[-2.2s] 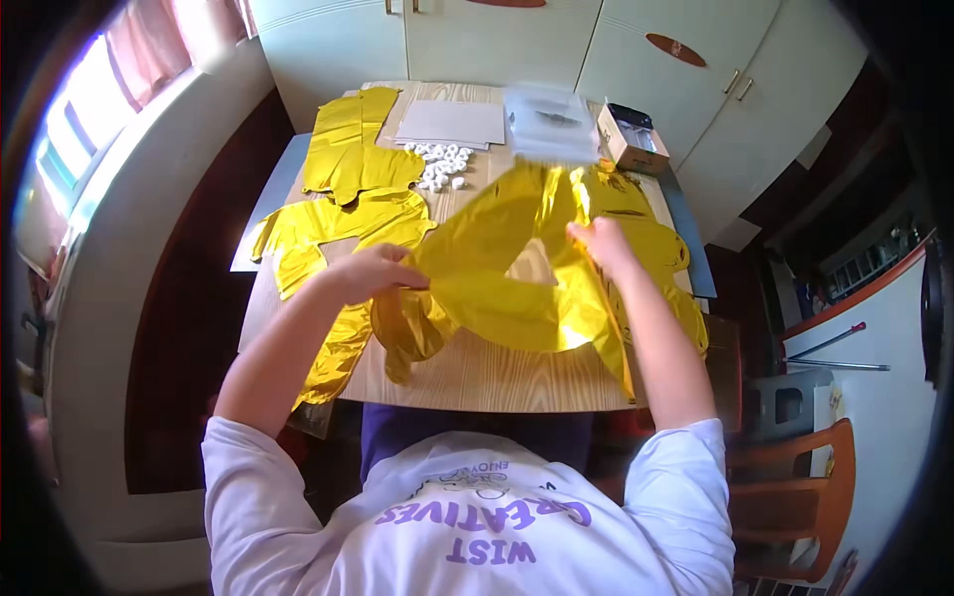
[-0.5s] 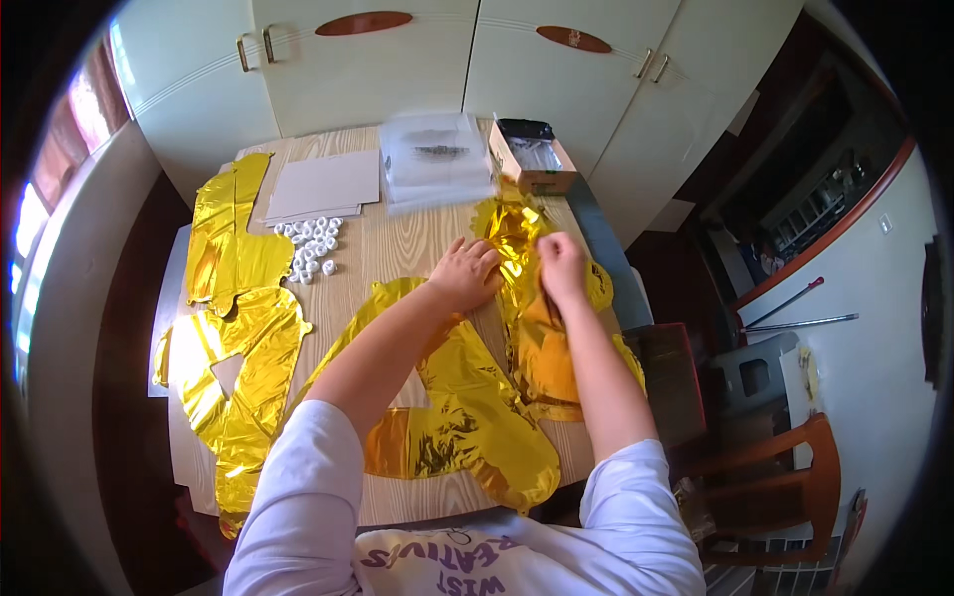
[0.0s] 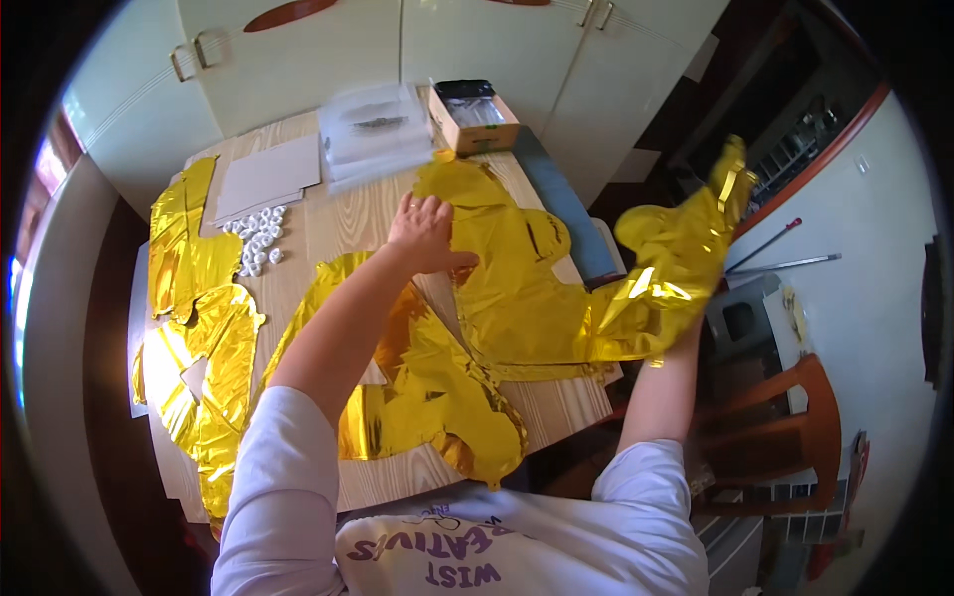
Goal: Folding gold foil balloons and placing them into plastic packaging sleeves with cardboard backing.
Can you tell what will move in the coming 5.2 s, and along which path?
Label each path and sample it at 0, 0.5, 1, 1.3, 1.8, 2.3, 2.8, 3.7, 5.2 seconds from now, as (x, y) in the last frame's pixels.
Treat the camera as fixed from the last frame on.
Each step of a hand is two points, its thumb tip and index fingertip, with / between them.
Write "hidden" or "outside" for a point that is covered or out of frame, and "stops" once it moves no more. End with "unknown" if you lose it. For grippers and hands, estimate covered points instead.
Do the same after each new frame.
gold foil letter A balloon: (417, 375) (417, 375) (350, 368) (341, 385) (281, 405) stops
gold foil bottle-shaped balloon: (671, 276) (753, 297) (370, 359) (355, 355) (348, 363) (336, 351) (256, 334) stops
gold foil balloon with rounded lobe: (186, 238) (186, 238) (186, 238) (186, 238) (186, 238) (186, 238) (183, 249) (183, 243) (159, 235)
left hand: (474, 260)/(443, 214) (446, 225)/(428, 195) (310, 382)/(304, 353) (320, 385)/(311, 354) (282, 365)/(275, 338) (196, 318)/(199, 312) (185, 297)/(187, 301) (185, 299)/(188, 295) (116, 251)/(118, 239)
right hand: (700, 221)/(694, 212) (746, 238)/(743, 243) (356, 252)/(369, 252) (345, 278)/(358, 270) (361, 298)/(360, 269) (375, 267)/(375, 258) (277, 271)/(276, 272) (216, 297)/(208, 280) (190, 299)/(189, 268)

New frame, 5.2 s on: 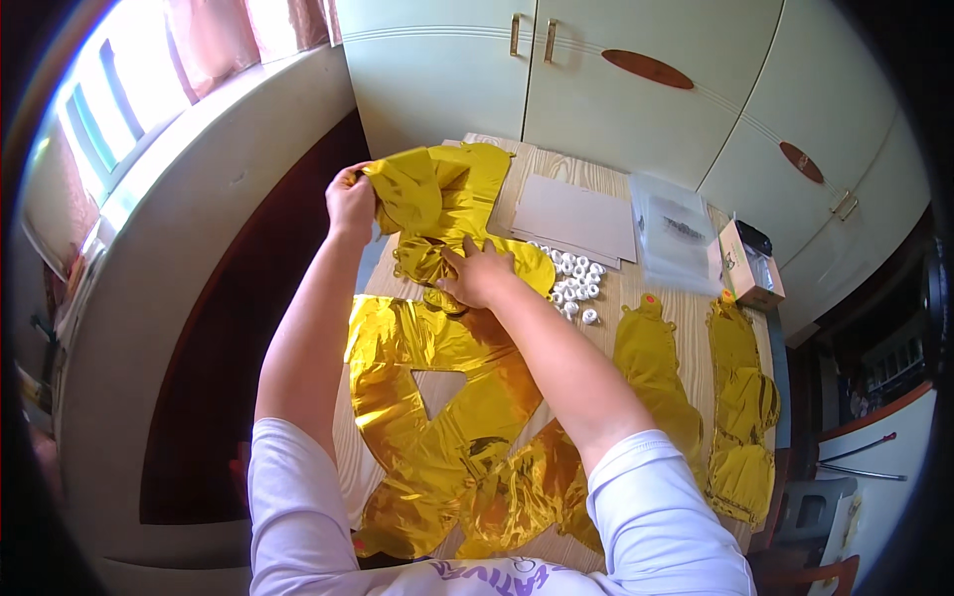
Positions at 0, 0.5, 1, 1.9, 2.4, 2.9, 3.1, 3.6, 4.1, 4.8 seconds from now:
gold foil balloon with rounded lobe: (417, 189) (326, 160) (322, 212) (685, 554) (733, 516) (655, 466) (646, 475) (641, 483) (639, 477) (638, 492)
left hand: (364, 173)/(373, 162) (254, 161)/(258, 144) (248, 179)/(270, 144) (680, 550)/(742, 496) (677, 452)/(674, 455) (591, 389)/(613, 385) (581, 432)/(600, 415) (573, 496)/(596, 467) (573, 496)/(596, 467) (567, 494)/(588, 460)
right hand: (441, 284)/(447, 249) (440, 274)/(455, 244) (482, 244)/(476, 257) (677, 564)/(720, 511) (792, 550)/(793, 537) (646, 557)/(647, 544) (630, 558)/(634, 545) (630, 573)/(643, 545) (656, 533)/(678, 513) (675, 543)/(674, 529)

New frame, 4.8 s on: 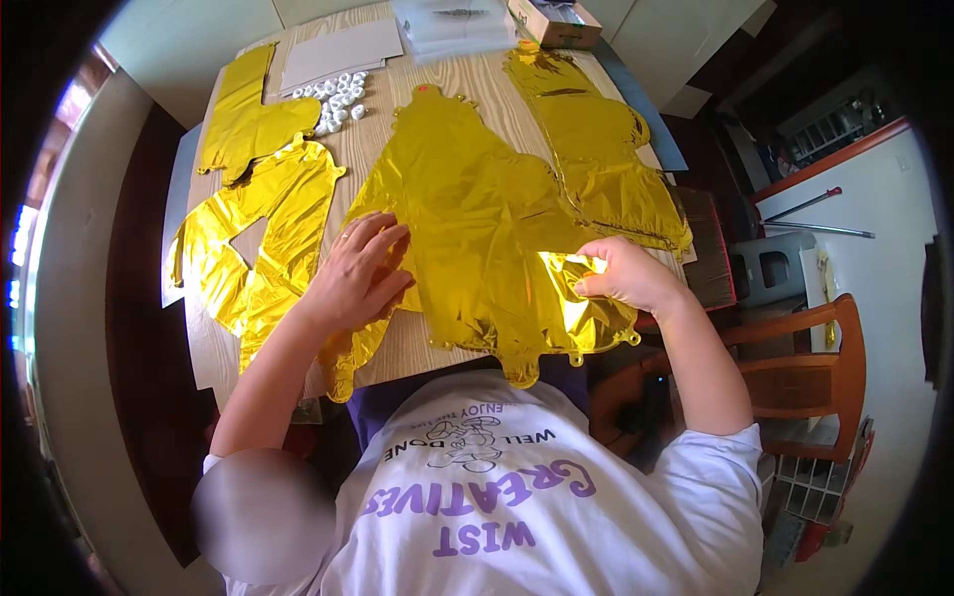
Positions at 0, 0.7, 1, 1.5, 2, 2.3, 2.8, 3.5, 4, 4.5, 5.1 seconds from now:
gold foil balloon with rounded lobe: (477, 238) (478, 237) (484, 235) (481, 226) (477, 223) (475, 224) (474, 221) stops
left hand: (401, 273)/(403, 227) (444, 289)/(448, 239) (448, 283)/(455, 233) (469, 286)/(482, 242) (472, 286)/(486, 245) (473, 288)/(487, 250) (475, 290)/(485, 247) (462, 298)/(484, 246) (464, 277)/(483, 239) (503, 276)/(524, 246) (493, 261)/(513, 224)
right hand: (574, 289)/(567, 275) (574, 282)/(566, 256) (575, 279)/(568, 255) (582, 272)/(568, 252) (585, 272)/(575, 249) (589, 266)/(581, 234) (495, 303)/(487, 263) (528, 291)/(524, 252) (528, 294)/(520, 249) (528, 304)/(523, 260) (539, 332)/(539, 307)

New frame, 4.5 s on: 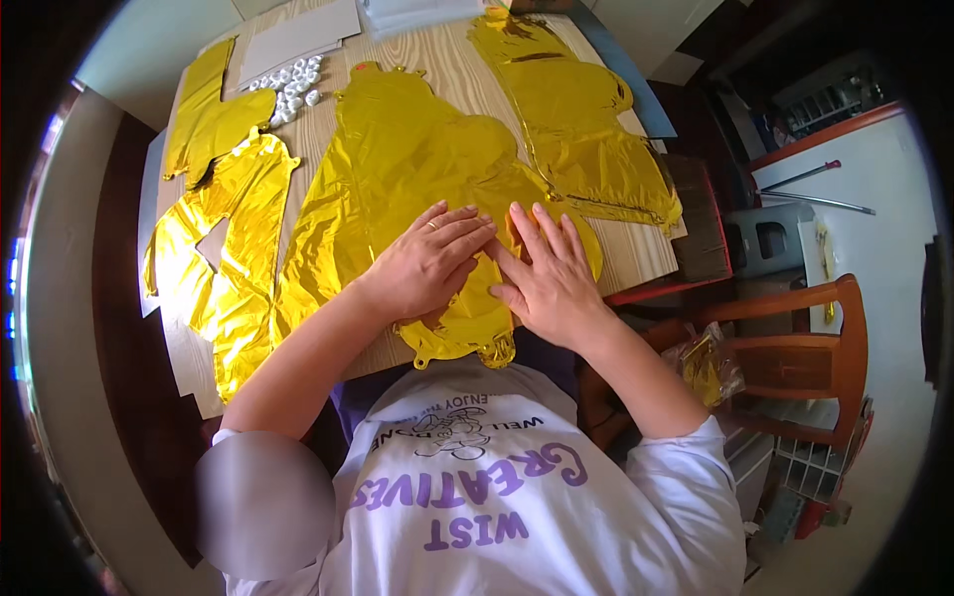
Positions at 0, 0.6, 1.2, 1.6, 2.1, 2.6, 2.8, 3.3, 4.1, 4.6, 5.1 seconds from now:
gold foil letter A balloon: (331, 223) (331, 223) (331, 223) (331, 223) (331, 223) (331, 223) (331, 223) (331, 223) (331, 223) (331, 223) (353, 211)
left hand: (471, 261)/(492, 228) (457, 248)/(477, 206) (412, 232)/(408, 193) (415, 234)/(409, 193) (414, 234)/(406, 192) (415, 235)/(407, 195) (414, 237)/(406, 194) (416, 234)/(405, 195) (414, 211)/(413, 181) (437, 159)/(442, 117) (339, 261)/(334, 223)
right hand: (500, 291)/(492, 244) (510, 323)/(511, 295) (493, 141)/(509, 130) (461, 147)/(462, 141) (457, 170)/(447, 139) (456, 174)/(443, 148) (459, 170)/(441, 148) (466, 169)/(448, 150) (466, 177)/(447, 151) (462, 188)/(444, 149) (475, 185)/(462, 147)

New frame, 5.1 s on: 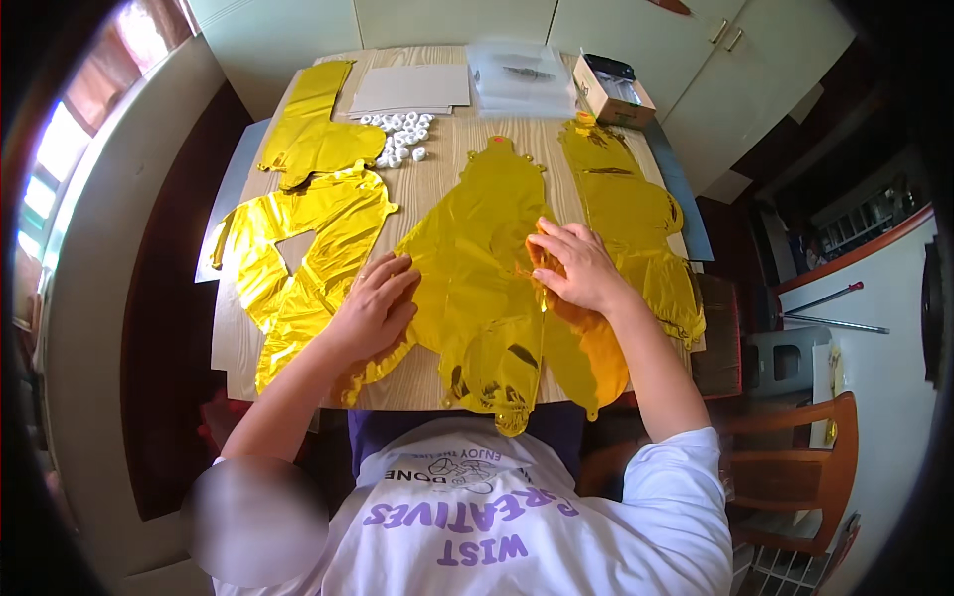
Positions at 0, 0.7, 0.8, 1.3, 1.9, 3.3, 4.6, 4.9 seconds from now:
gold foil letter A balloon: (440, 268) (437, 294) (453, 300) (495, 295) (524, 290) (499, 290) (460, 309) (446, 308)
left hand: (409, 306)/(414, 272) (425, 303)/(424, 266) (453, 297)/(453, 260) (505, 329)/(508, 264) (503, 333)/(510, 268) (492, 247)/(507, 217) (406, 303)/(401, 302) (358, 413)/(374, 431)
right hand: (539, 274)/(536, 238) (535, 260)/(527, 224) (536, 266)/(527, 229) (532, 268)/(524, 231) (615, 369)/(639, 376) (525, 300)/(535, 255) (519, 309)/(522, 273) (525, 303)/(523, 278)

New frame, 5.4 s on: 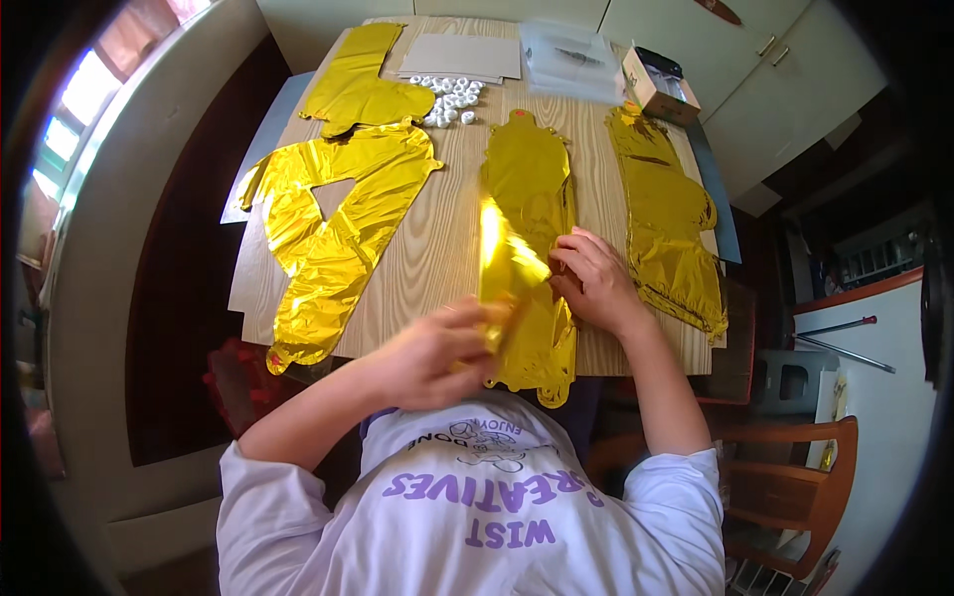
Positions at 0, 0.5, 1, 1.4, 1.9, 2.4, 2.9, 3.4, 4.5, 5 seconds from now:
left hand: (484, 368)/(482, 362) (469, 261)/(475, 227) (474, 251)/(472, 212) (502, 279)/(514, 231) unknown
right hand: (561, 276)/(559, 252) (537, 296)/(538, 270) (538, 296)/(546, 260) (540, 297)/(544, 263) (530, 297)/(530, 266) (504, 387)/(501, 349) (498, 393)/(497, 357) (494, 355)/(491, 318) (545, 327)/(571, 280) (543, 339)/(576, 280)

